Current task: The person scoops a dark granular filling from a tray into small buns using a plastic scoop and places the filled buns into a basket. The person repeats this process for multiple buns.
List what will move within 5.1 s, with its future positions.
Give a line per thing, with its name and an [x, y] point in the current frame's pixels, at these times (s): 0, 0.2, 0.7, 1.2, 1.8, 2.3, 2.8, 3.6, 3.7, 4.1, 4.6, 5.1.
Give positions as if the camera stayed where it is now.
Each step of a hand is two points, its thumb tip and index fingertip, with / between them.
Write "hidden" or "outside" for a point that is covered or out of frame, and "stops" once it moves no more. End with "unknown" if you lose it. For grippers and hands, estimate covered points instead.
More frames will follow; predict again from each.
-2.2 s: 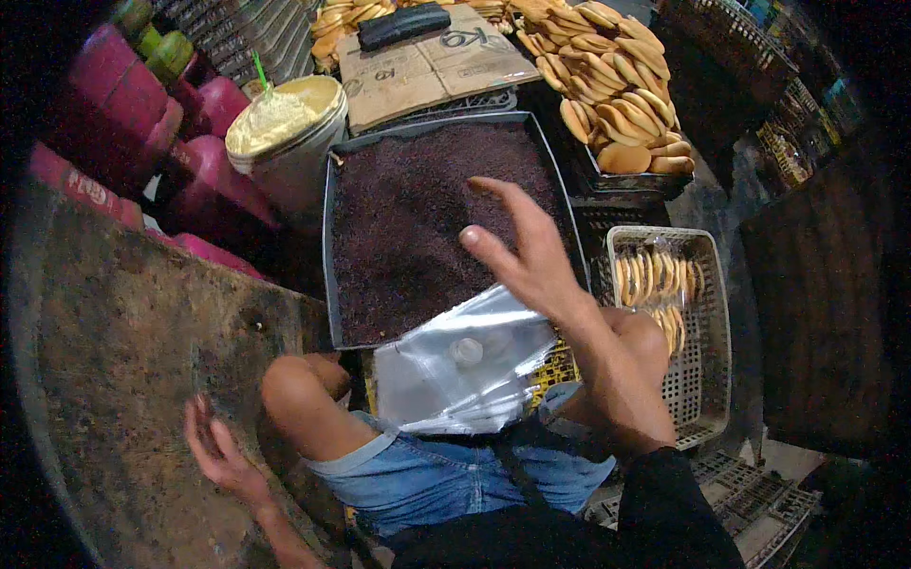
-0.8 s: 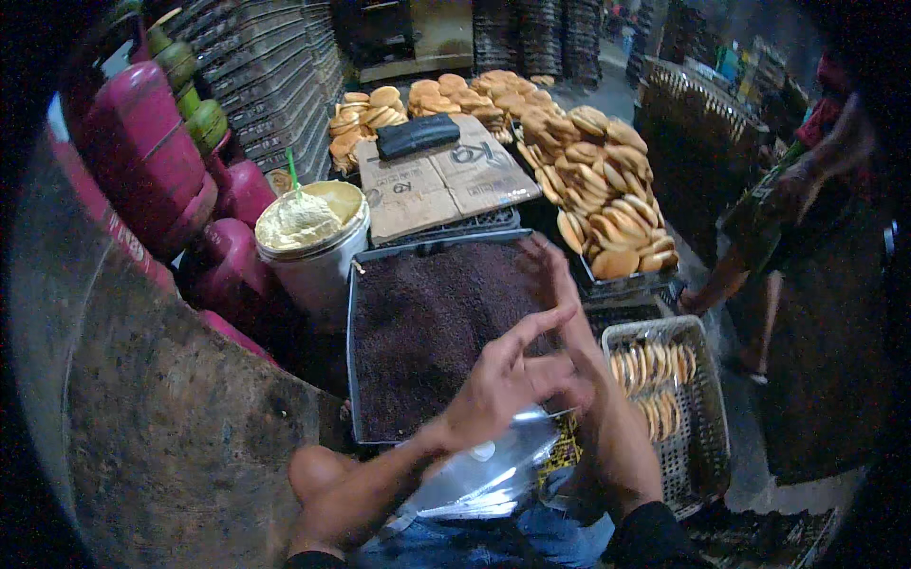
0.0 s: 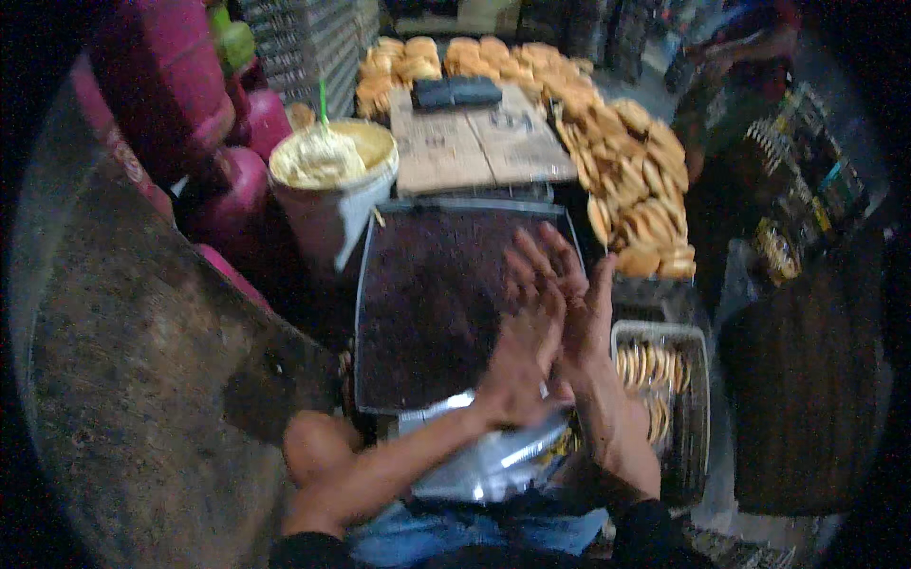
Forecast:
stack of clear plastic bags: [481, 455] [481, 455] [510, 443] [490, 433] [467, 445] [475, 445] stops
left hand: [581, 381]/[556, 292] [477, 279]/[514, 273] [531, 418]/[508, 356] [481, 473]/[418, 410] [426, 505]/[375, 424] [403, 315]/[365, 270] [404, 320]/[366, 289] [354, 331]/[337, 310] [346, 344]/[328, 325] [428, 366]/[409, 351] [412, 391]/[398, 381] outside
right hand: [613, 255]/[536, 230] [499, 369]/[486, 290] [588, 324]/[612, 283] [547, 392]/[572, 366] [521, 431]/[541, 407] [674, 426]/[686, 394] [509, 332]/[518, 313] [562, 545]/[574, 541] [537, 552]/[542, 547] [527, 530]/[534, 529] [536, 520]/[543, 520] [554, 554]/[558, 556]

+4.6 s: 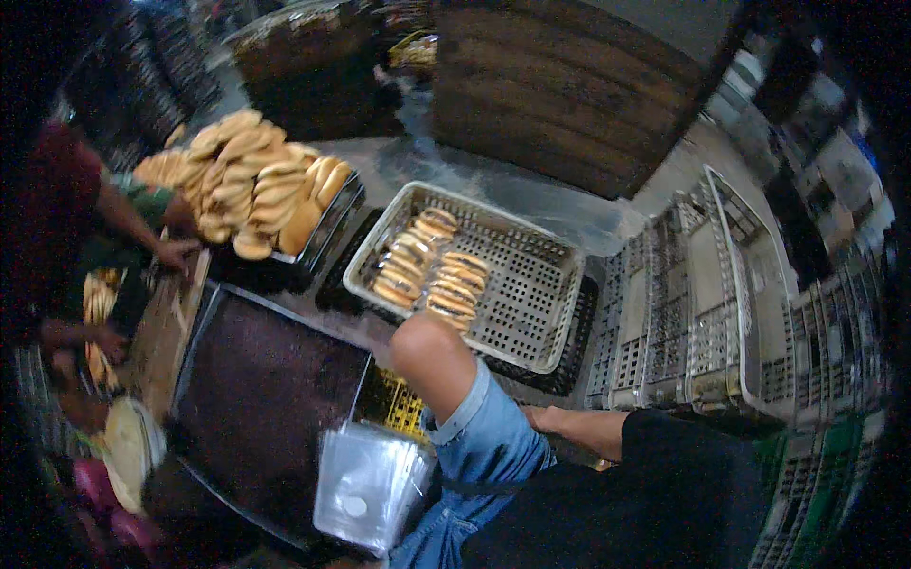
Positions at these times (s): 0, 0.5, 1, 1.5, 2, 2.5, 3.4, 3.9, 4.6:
single clear plastic bag with white round label: hidden hidden hidden hidden hidden hidden [349, 472] [232, 400] [146, 520]
left hand: [320, 504]/[314, 506] outside outside outside outside outside [370, 467]/[363, 486] [230, 439]/[291, 418] [170, 550]/[168, 519]
right hand: [508, 428]/[514, 418] [554, 422]/[561, 415] [561, 413]/[569, 410] [563, 401]/[569, 398] [561, 398]/[570, 398] [544, 389]/[554, 390] [253, 361]/[234, 318] [255, 394]/[255, 388] [302, 427]/[310, 416]

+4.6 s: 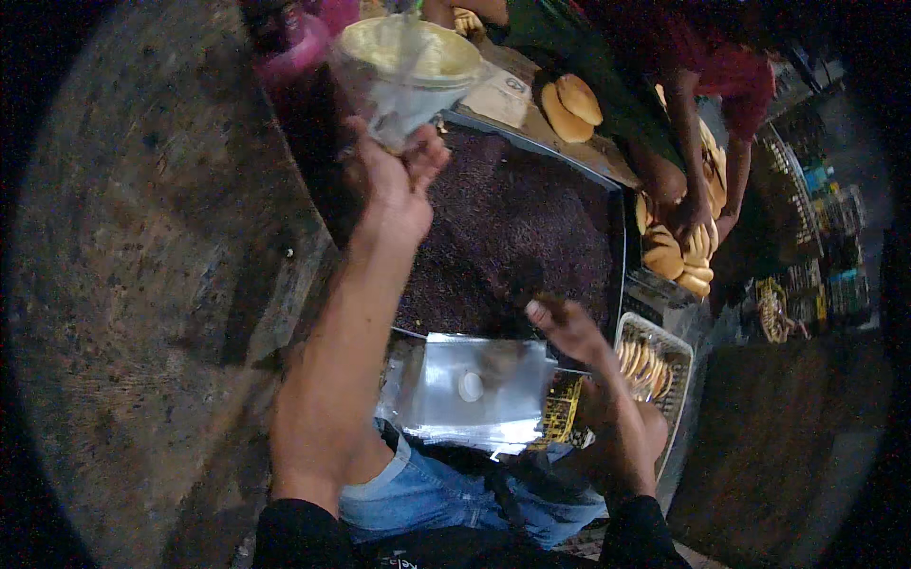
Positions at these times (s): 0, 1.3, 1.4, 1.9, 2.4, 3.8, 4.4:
single clear plastic bag with white round label: [401, 78] [511, 227] [523, 261] [485, 539] [459, 151] [340, 175] [404, 166]
left hand: [357, 110]/[403, 117] [446, 144]/[439, 191] [494, 165]/[468, 205] [538, 518]/[496, 510] [378, 164]/[417, 170] [264, 178]/[269, 204] [320, 172]/[351, 189]
right hand: [532, 308]/[534, 311] [580, 280]/[589, 276] [600, 284]/[606, 278] [544, 352]/[550, 319] [550, 329]/[562, 296] [492, 543]/[493, 533] [507, 547]/[505, 533]

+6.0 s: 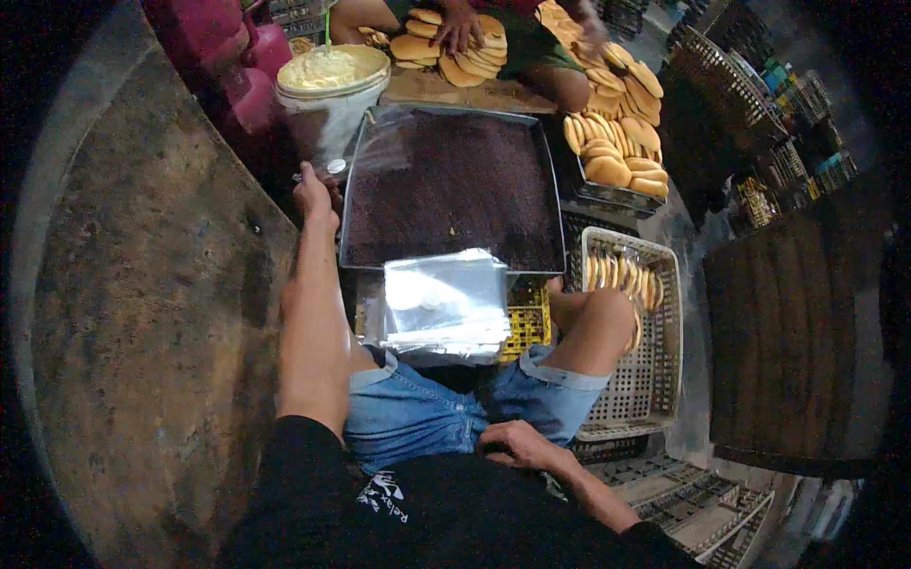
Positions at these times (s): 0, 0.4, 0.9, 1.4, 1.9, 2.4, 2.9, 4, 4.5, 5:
single clear plastic bag with white round label: [364, 147] [339, 193] [346, 202] [342, 206] [343, 200] [339, 164] [334, 159] stops
left hand: [297, 160]/[322, 168] [284, 180]/[290, 194] [293, 188]/[296, 209] [293, 187]/[295, 208] [290, 183]/[296, 203] [279, 168]/[293, 187] [277, 171]/[290, 188] [274, 166]/[288, 184] stops
right hand: [491, 454]/[480, 442] [481, 440]/[474, 429] [477, 440]/[470, 418] [474, 434]/[472, 416] [480, 447]/[465, 439] [478, 469]/[466, 459] [477, 464]/[467, 455] [468, 453]/[448, 446] [455, 441]/[447, 437] [468, 459]/[454, 443]

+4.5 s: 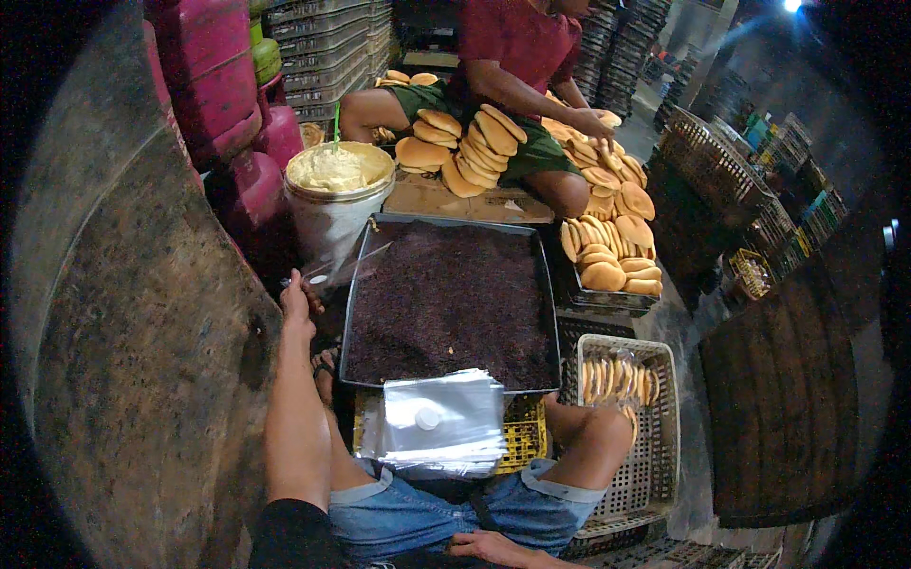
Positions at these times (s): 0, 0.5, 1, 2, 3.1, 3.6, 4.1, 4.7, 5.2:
single clear plastic bag with white round label: [349, 265] [343, 264] [346, 261] [344, 265] [352, 261] [379, 293] [365, 277] [350, 282] [360, 275]
left hand: [290, 267]/[302, 289] [287, 268]/[301, 287] [291, 267]/[306, 286] [291, 266]/[304, 283] [296, 264]/[309, 283] [326, 259]/[335, 280] [311, 256]/[322, 278] [297, 266]/[306, 287] [307, 261]/[313, 284]
right hand: [451, 550]/[443, 545] [463, 564]/[450, 549] [461, 562]/[445, 554] outside/[451, 561] outside/[456, 558] [474, 568]/[452, 559] [477, 562]/[455, 553] [486, 566]/[461, 560] [477, 560]/[459, 552]

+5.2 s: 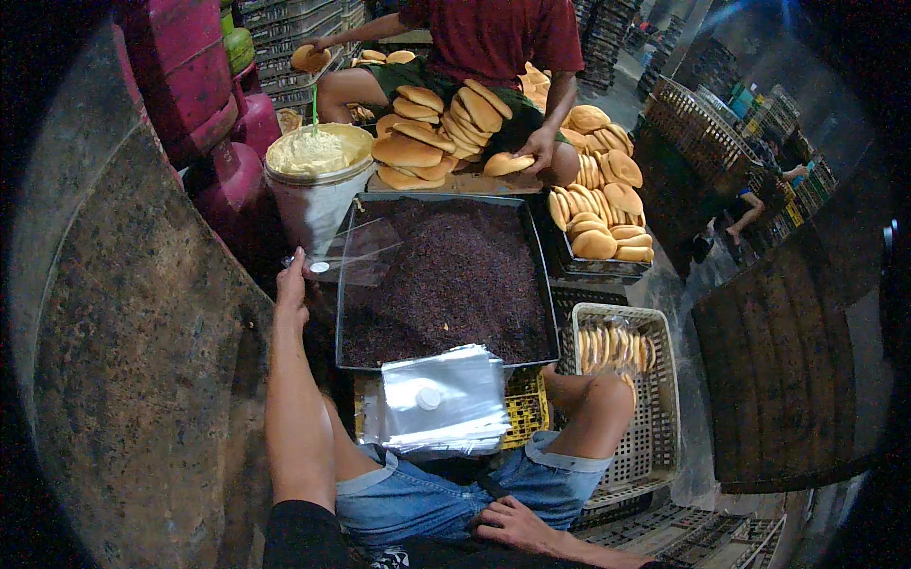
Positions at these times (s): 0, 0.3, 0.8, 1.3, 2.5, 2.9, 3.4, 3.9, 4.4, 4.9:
single clear plastic bag with white round label: [354, 256] [359, 255] [356, 255] [359, 254] [359, 256] [356, 256] [364, 252] [364, 257] [370, 250] [374, 249]
right hand: [491, 538]/[473, 531] [492, 543]/[471, 536] [493, 550]/[471, 543] [496, 544]/[470, 539] [489, 545]/[461, 540] [485, 550]/[462, 543] [487, 550]/[463, 545] [488, 549]/[463, 545] [488, 543]/[460, 538] [530, 436]/[522, 423]

